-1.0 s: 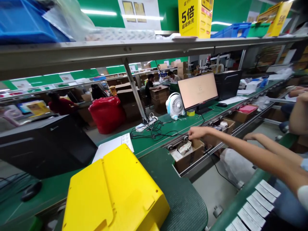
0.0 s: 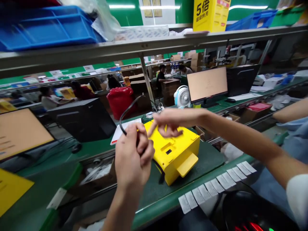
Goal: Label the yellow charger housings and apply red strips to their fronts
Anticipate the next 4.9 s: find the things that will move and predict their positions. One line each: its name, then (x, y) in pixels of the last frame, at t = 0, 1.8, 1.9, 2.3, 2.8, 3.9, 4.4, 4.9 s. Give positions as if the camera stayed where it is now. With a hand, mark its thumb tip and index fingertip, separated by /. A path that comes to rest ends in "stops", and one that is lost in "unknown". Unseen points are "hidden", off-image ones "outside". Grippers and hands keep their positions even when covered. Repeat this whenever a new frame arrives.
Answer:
yellow charger housing: (173, 151) hidden (163, 152) (165, 149) (162, 149) stops
black power cord: (123, 125) (140, 136) stops
small white label: (249, 167) (248, 164) (249, 165) (196, 136) (181, 148) stops
right hand: (144, 124)/(152, 138) (250, 164)/(251, 170) (249, 163)/(250, 168) (197, 137)/(198, 137) (180, 148)/(183, 148) stops

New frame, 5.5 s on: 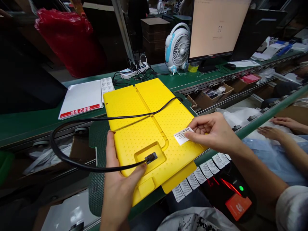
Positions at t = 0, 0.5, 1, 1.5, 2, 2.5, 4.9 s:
yellow charger housing: (149, 136) (149, 136) (151, 135) (150, 135) (151, 137) (152, 137) (140, 52)
right hand: (185, 138)/(190, 137) (186, 138)/(188, 137) (185, 138)/(189, 137) (187, 134)/(197, 133) (195, 134)/(197, 133) (200, 130)/(198, 134) (156, 80)/(147, 81)

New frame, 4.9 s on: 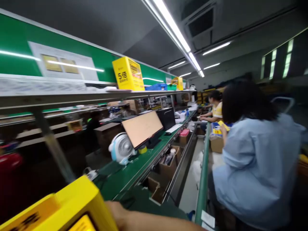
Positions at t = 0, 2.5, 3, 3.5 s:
yellow charger housing: (65, 210) outside outside outside
right hand: (92, 219)/(81, 229) outside/(109, 214) outside/(64, 197) outside/(78, 213)

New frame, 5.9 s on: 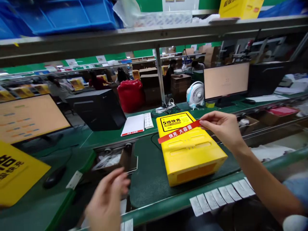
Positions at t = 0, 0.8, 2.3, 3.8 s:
left hand: (123, 174)/(119, 167) (163, 132)/(163, 135) stops
right hand: (199, 122)/(201, 119) (195, 120)/(197, 118) (194, 124)/(195, 123) (195, 123)/(194, 123)

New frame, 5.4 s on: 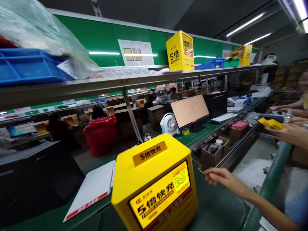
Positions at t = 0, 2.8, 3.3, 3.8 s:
dark green pallet tray: hidden (166, 174) (173, 178) (191, 186)
yellow charger housing: hidden (137, 167) (142, 167) (152, 167)
right hand: (209, 175)/(203, 175) (152, 168)/(151, 160) unknown

